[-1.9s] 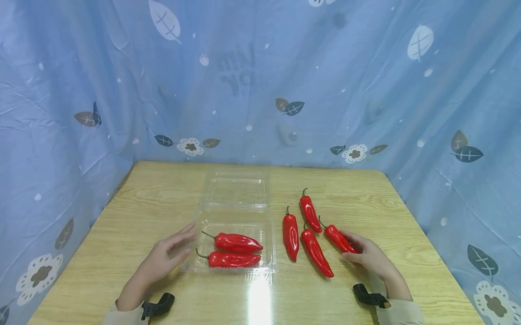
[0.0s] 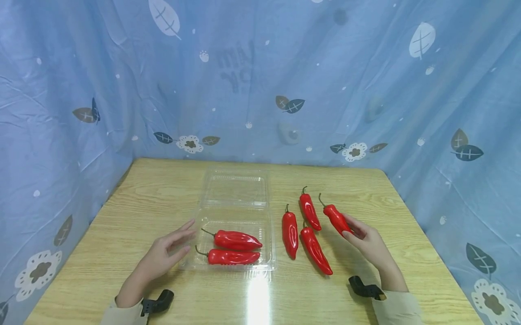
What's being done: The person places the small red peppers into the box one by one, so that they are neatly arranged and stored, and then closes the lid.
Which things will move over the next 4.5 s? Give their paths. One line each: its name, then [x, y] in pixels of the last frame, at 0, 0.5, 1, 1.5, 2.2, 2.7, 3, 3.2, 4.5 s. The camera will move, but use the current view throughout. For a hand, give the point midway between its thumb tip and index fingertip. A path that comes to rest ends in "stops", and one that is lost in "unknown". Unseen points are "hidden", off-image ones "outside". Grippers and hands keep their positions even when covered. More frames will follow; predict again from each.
small red pepper: [339, 221] [310, 211] [284, 207] [269, 208] [248, 216] [240, 219] stops
right hand: [343, 224] [315, 214] [289, 210] [273, 209] [252, 217] [242, 221] stops

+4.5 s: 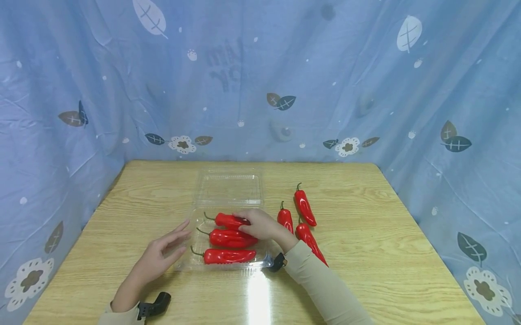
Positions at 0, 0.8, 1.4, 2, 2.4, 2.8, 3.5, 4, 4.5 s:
right hand: [236, 223] [236, 221] [238, 215] [280, 214] [312, 220] [321, 232] [310, 239] stops

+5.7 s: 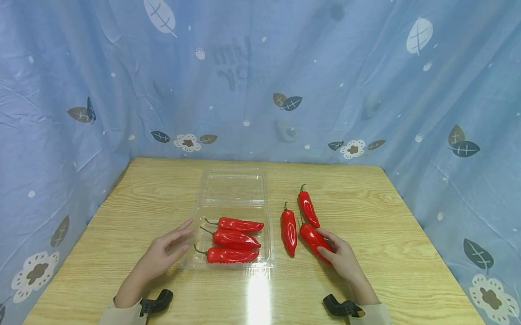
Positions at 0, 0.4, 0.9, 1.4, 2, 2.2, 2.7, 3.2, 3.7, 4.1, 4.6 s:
small red pepper: [317, 244] [317, 242] [311, 239] [298, 233] [271, 225] [263, 224] [242, 232] [237, 241] stops
right hand: [319, 239] [319, 239] [312, 237] [299, 229] [271, 222] [262, 222] [243, 229] [236, 240] [236, 244] [236, 243] [236, 239]

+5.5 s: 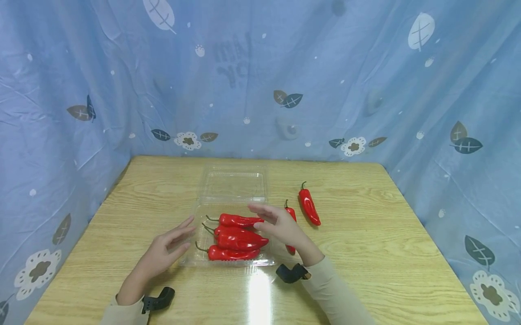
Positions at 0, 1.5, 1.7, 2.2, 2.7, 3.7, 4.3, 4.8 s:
small red pepper: [309, 207] [309, 207] [309, 207] [310, 205] [311, 204] [307, 197] [294, 195] [277, 202]
right hand: [252, 217] [311, 200] [311, 202] [311, 204] [314, 204] [309, 198] [298, 198] [282, 205]

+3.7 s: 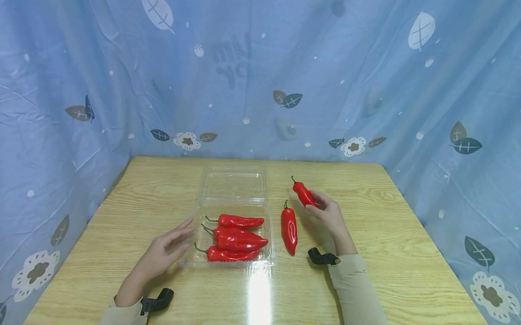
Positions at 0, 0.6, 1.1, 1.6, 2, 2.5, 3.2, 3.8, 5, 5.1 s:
small red pepper: [306, 198] [294, 196] [276, 203] [254, 212] [242, 219] [239, 223] stops
right hand: [309, 199] [298, 198] [282, 205] [258, 214] [247, 220] [242, 225] [237, 227] [238, 225] [285, 209] [289, 212]

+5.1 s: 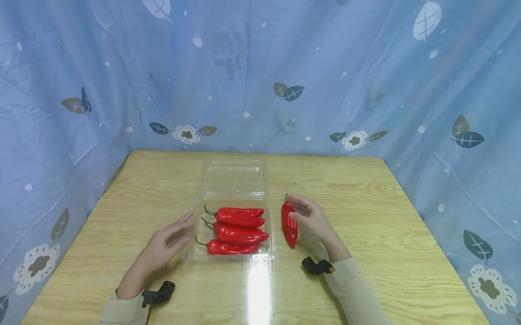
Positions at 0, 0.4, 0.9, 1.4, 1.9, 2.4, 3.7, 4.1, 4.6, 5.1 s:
small red pepper: [289, 225] [289, 225] [289, 225] [292, 223] [293, 221] [295, 219] [296, 216] [293, 214] [279, 205] [260, 205]
right hand: [290, 206] [298, 213] [294, 218] [291, 219] [294, 217] [297, 216] [298, 213] [295, 209] [279, 201] [259, 201]

